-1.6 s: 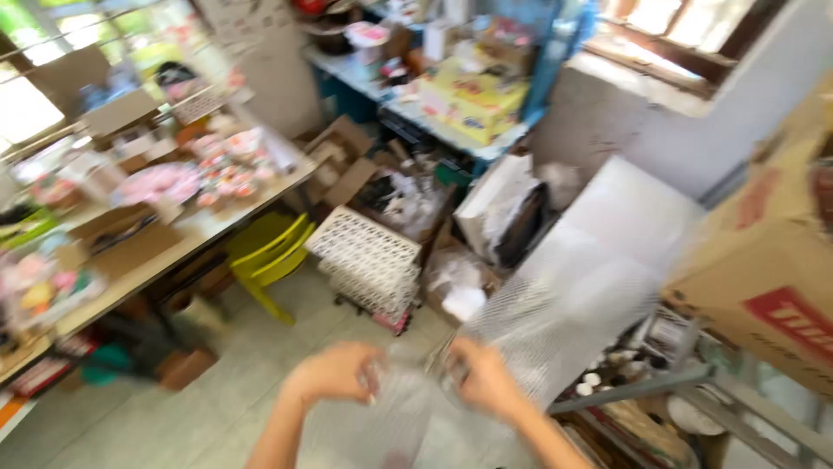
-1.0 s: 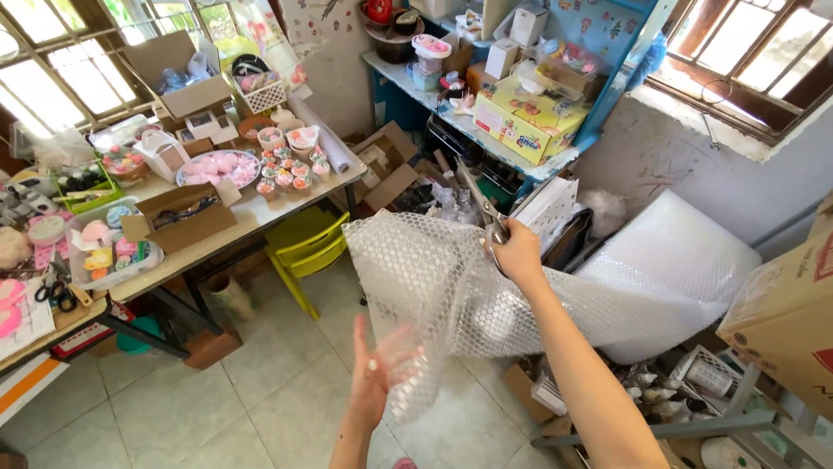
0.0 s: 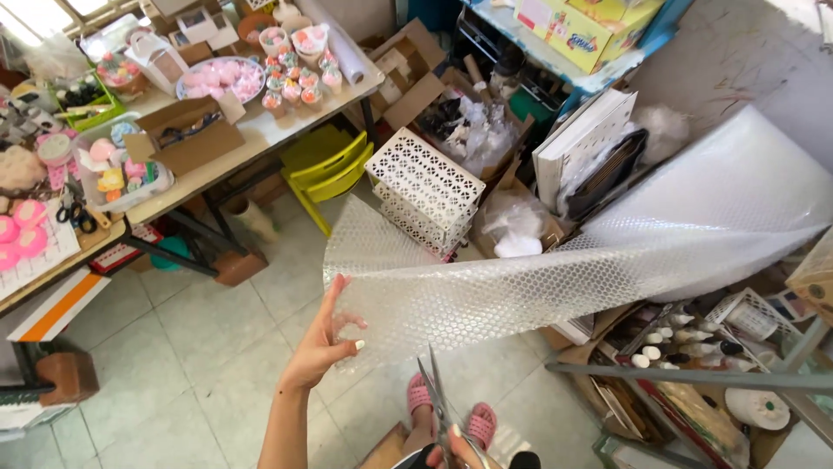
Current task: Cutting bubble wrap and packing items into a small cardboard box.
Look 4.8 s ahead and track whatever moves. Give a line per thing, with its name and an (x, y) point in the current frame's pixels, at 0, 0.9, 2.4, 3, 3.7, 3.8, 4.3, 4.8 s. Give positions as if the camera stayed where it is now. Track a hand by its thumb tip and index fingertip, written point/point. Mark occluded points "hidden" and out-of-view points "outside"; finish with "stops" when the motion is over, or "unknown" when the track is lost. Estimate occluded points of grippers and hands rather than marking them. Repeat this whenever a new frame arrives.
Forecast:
silver metal scissors: (442, 417) (426, 401) (420, 396) (418, 397) (424, 404) (427, 405) (429, 409) (420, 400)
long bubble wrap sheet on roll: (534, 289) (519, 291) (512, 288) (522, 286) (525, 305) (533, 307) (536, 319) (530, 298)
left hand: (356, 347)/(340, 273) (345, 364)/(333, 286) (345, 390)/(335, 314) (347, 424)/(340, 344) (356, 452)/(351, 378) (358, 440)/(356, 375) (351, 393)/(338, 331) (351, 390)/(333, 329)
right hand: (450, 430)/(437, 453) (430, 402)/(427, 448) (416, 398)/(418, 446) (413, 397)/(417, 446) (416, 401)/(421, 442) (421, 407)/(424, 439) (434, 416)/(437, 457) (421, 409)/(424, 450)

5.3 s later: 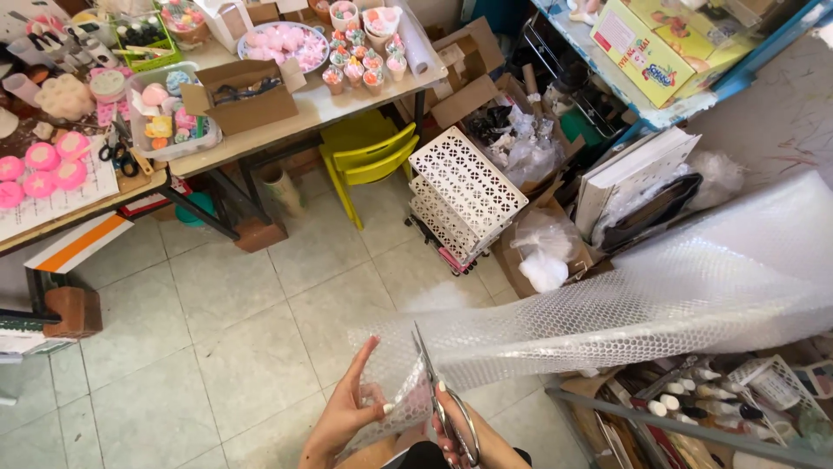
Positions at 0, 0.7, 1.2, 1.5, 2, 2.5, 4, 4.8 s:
silver metal scissors: (435, 386) (417, 287) (360, 157) (330, 118) (302, 79) (259, 18) stops
long bubble wrap sheet on roll: (579, 328) (556, 278) (556, 278) hidden hidden hidden hidden hidden
small bubble wrap piece: hidden (347, 344) (260, 218) (226, 157) outside outside (263, 102) (253, 95)
left hand: (382, 410)/(373, 338) (328, 384)/(325, 324) (273, 255)/(232, 221) (243, 192)/(193, 172) (187, 33)/outside (202, 7)/(215, 13) (246, 106)/(230, 103) (230, 107)/(220, 100)
right hand: (437, 388)/(439, 431) (418, 275)/(417, 310) (366, 172)/(378, 173) (344, 137)/(345, 122) (264, 17)/(241, 33) outside (300, 108)/(304, 102) (289, 101)/(301, 94)

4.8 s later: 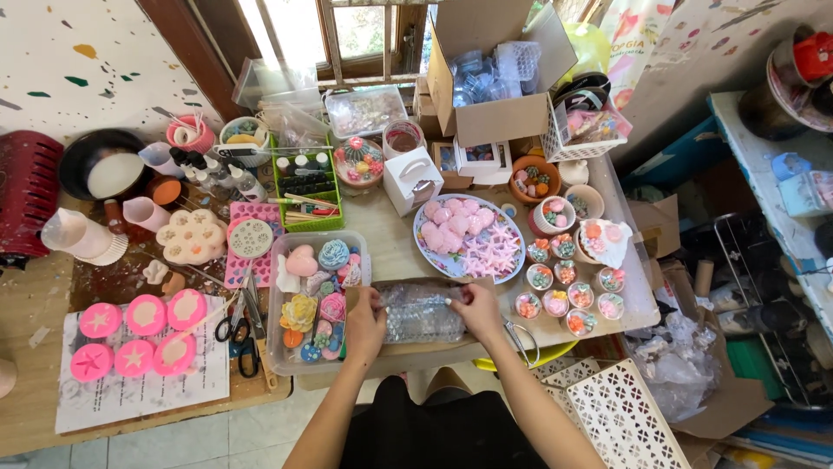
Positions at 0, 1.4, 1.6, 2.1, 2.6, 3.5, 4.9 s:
left hand: (384, 309)/(374, 295) (383, 315)/(394, 295) (383, 314)/(391, 295) (385, 346)/(389, 290) (399, 337)/(416, 256) (377, 316)/(377, 284) (400, 317)/(396, 286)
right hand: (450, 301)/(465, 292) (450, 309)/(442, 286) (457, 313)/(447, 289) (480, 317)/(487, 304) (455, 342)/(459, 309) (458, 319)/(430, 290) (443, 327)/(441, 301)

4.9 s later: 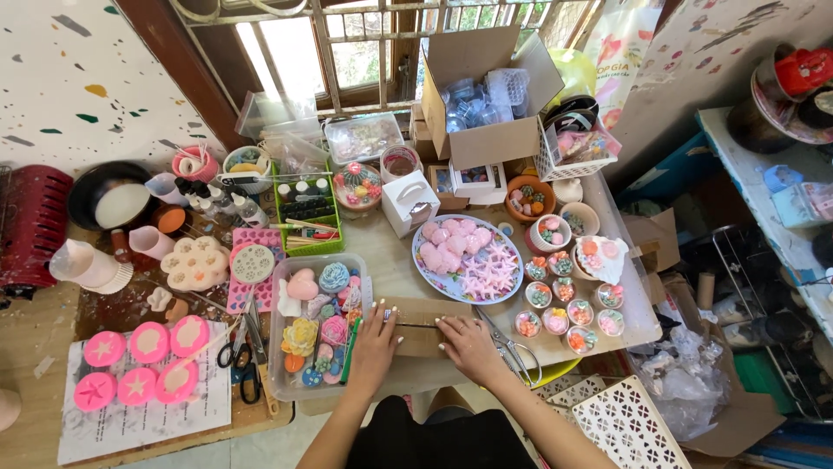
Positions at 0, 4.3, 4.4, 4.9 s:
small brown cardboard box: (419, 327) hidden (398, 367) (432, 343)
right hand: (442, 349)/(440, 323) (625, 296)/(625, 289) (584, 296)/(583, 286) (465, 338)/(465, 306)

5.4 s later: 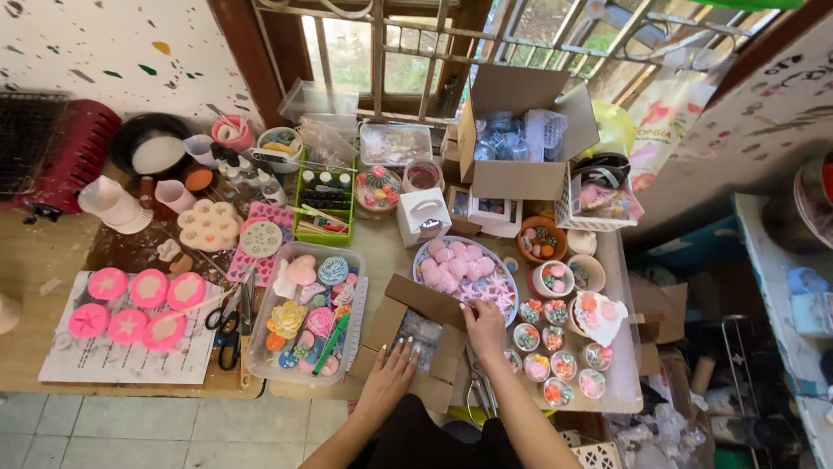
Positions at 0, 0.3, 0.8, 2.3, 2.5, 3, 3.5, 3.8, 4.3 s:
left hand: (405, 376)/(415, 351) (409, 374)/(413, 343) (365, 344)/(343, 305) (389, 372)/(388, 343) (385, 392)/(388, 347) (384, 340)/(371, 316) (384, 338)/(375, 320) (386, 337)/(375, 315) (409, 370)/(385, 323)
right hand: (465, 308)/(470, 302) (447, 335)/(474, 337) (464, 357)/(469, 357) (463, 386)/(454, 362) (458, 394)/(453, 360) (452, 355)/(463, 325) (436, 351)/(447, 315) (427, 365)/(435, 331) (425, 381)/(426, 342)

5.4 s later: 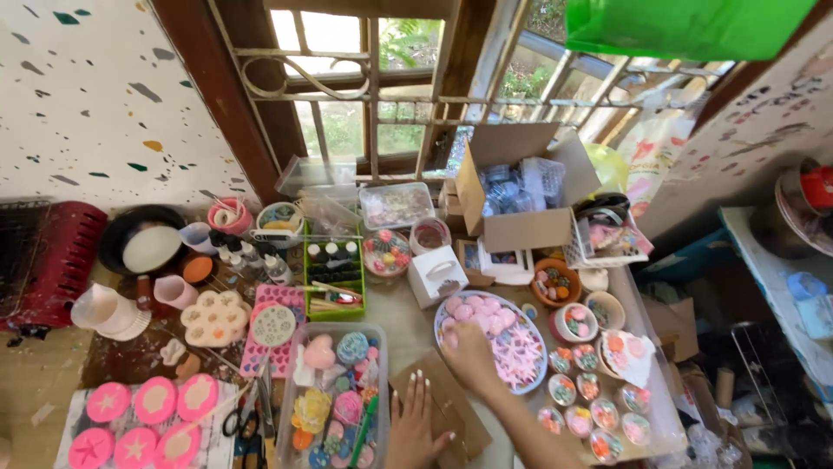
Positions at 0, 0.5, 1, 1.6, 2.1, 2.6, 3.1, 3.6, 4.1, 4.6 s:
small brown cardboard box: (440, 410) (438, 400) (436, 392) outside stops
roll of clear packing tape: (429, 236) (445, 238) (466, 287) outside outside outside outside outside outside outside
right hand: (443, 343)/(448, 332) (434, 243)/(436, 241) (471, 323)/(468, 312) outside outside outside outside outside outside outside

